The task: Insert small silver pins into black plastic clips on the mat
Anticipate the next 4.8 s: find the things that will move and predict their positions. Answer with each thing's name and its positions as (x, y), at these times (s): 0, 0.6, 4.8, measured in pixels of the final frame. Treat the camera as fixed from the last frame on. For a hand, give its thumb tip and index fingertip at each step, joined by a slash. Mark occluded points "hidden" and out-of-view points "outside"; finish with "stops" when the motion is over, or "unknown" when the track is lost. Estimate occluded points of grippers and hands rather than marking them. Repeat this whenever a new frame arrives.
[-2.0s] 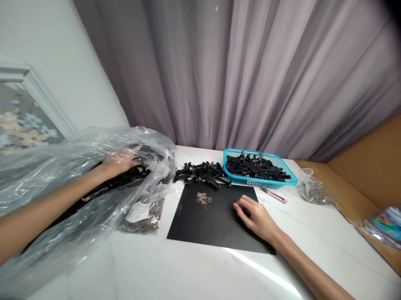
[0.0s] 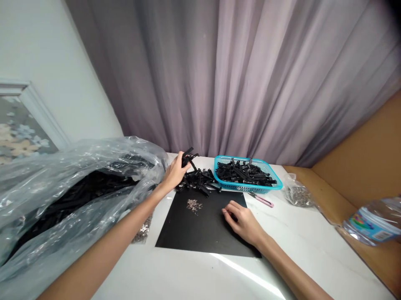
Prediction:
handful of black plastic clips: (187, 158) (182, 164) hidden
left hand: (190, 162)/(189, 157) (181, 170)/(184, 160) unknown

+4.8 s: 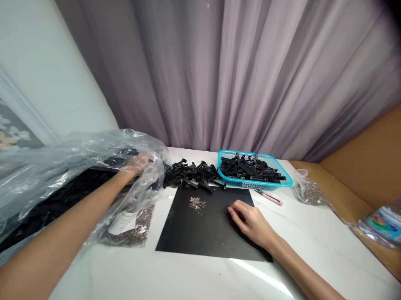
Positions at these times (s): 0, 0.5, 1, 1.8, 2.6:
handful of black plastic clips: hidden (115, 162) (90, 185) (146, 173) (187, 163)

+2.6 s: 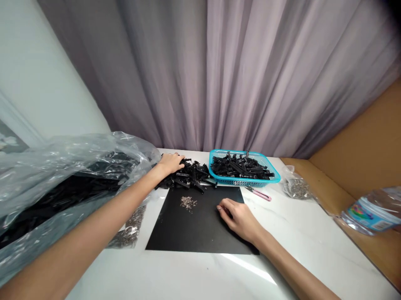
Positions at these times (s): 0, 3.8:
left hand: (184, 165)/(183, 158) (129, 157)/(130, 159)

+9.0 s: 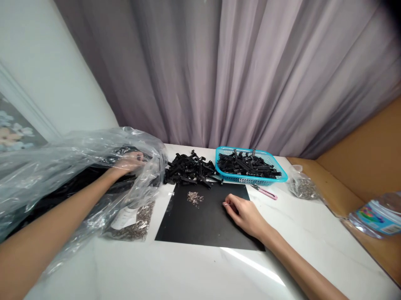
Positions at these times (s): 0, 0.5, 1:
handful of black plastic clips: (137, 160) (104, 170) (119, 176)
left hand: (149, 160)/(146, 158) (111, 174)/(105, 170) (139, 181)/(140, 169)

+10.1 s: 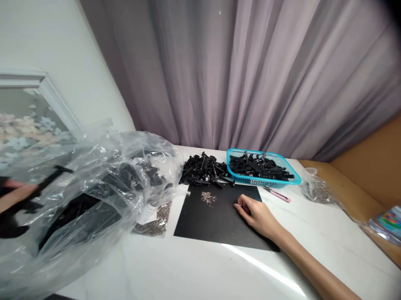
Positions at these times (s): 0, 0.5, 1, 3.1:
handful of black plastic clips: hidden (192, 154) (199, 160) hidden
right hand: (237, 205)/(242, 210) (238, 203)/(241, 208) (239, 201)/(242, 206) (247, 194)/(247, 202)

